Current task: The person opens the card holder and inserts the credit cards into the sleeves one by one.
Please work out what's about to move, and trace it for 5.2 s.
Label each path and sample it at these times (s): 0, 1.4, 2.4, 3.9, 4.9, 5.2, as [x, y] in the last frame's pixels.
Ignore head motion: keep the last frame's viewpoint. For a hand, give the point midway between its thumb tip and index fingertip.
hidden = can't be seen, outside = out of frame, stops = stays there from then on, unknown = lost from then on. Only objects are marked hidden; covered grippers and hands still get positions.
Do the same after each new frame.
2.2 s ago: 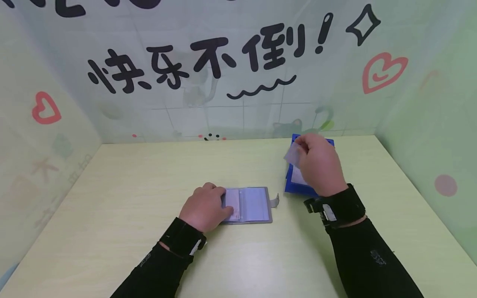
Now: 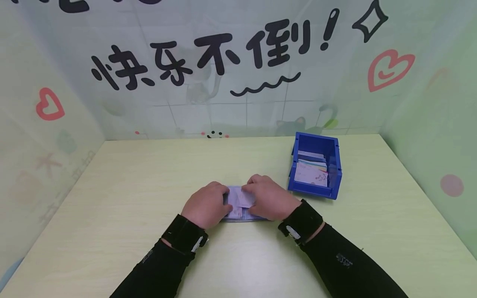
right hand: [242, 199] [245, 192] [240, 197] [283, 164] [298, 172] [299, 172]

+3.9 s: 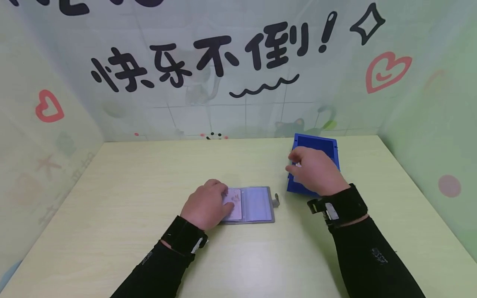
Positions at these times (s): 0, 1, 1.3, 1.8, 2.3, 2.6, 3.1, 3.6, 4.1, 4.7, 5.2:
pale pink floral credit card: [304, 175] [304, 175] [304, 175] [304, 175] [304, 175] [301, 174] [301, 171] [305, 170] [310, 151] [266, 170] [244, 185]
right hand: [282, 165] [297, 173] [298, 173] [297, 174] [298, 174] [298, 173] [297, 169] [301, 162] [308, 144] [267, 157] [247, 174]

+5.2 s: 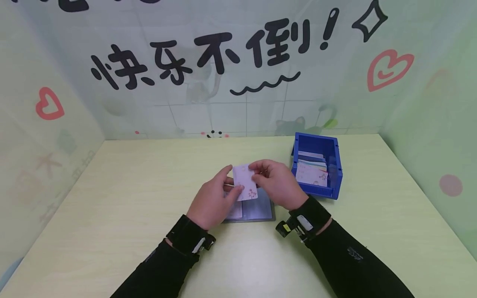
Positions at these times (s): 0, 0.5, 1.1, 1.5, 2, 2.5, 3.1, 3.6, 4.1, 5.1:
pale pink floral credit card: [245, 182] [238, 190] [236, 198] [237, 200] [237, 200] [243, 201] [248, 200] [254, 200] stops
left hand: [235, 177] [230, 179] [230, 187] [231, 188] [232, 187] [237, 190] [239, 194] [245, 197] stops
right hand: [248, 172] [248, 183] [253, 190] [254, 191] [254, 191] [256, 188] [257, 185] [258, 184] stops

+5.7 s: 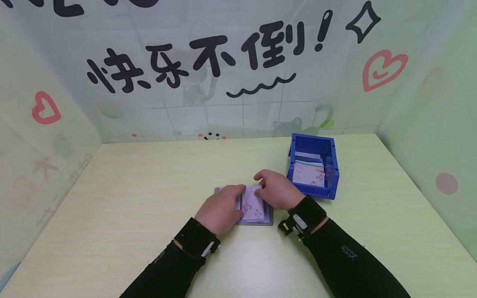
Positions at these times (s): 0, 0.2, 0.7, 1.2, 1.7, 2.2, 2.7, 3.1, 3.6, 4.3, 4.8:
pale pink floral credit card: [253, 203] [252, 203] [253, 202] [250, 201] [246, 201] [242, 201] [237, 202] stops
left hand: [241, 198] [237, 197] [228, 199] [226, 198] [224, 195] [225, 195] [225, 194] [225, 192] [227, 196] stops
right hand: [252, 184] [251, 185] [251, 179] [244, 179] [240, 183] [235, 190] [234, 194] [234, 198] [266, 166] [299, 173] [298, 172]

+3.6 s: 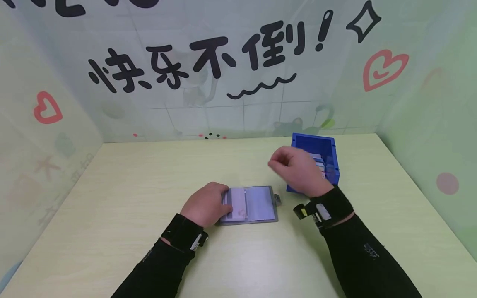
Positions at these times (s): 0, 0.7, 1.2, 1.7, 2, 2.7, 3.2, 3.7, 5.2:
pale pink floral credit card: [306, 174] [306, 174] [306, 174] [297, 171] [297, 168] [296, 168] [289, 154] [259, 175] [246, 200]
right hand: [266, 166] [299, 173] [299, 172] [297, 171] [297, 168] [296, 163] [295, 146] [261, 165] [248, 197]

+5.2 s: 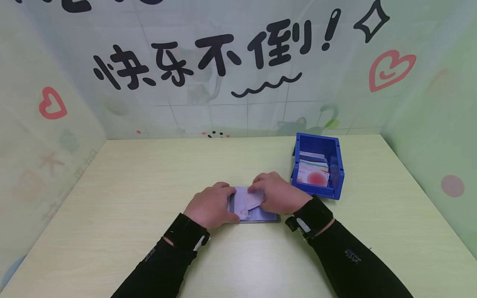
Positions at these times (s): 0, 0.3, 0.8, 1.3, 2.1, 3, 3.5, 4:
pale pink floral credit card: [253, 199] [250, 202] [248, 204] [244, 203] [246, 204] [248, 204] [244, 203] [242, 203]
right hand: [251, 197] [248, 200] [253, 195] [247, 192] [250, 188] [254, 184] [249, 188] [247, 186]

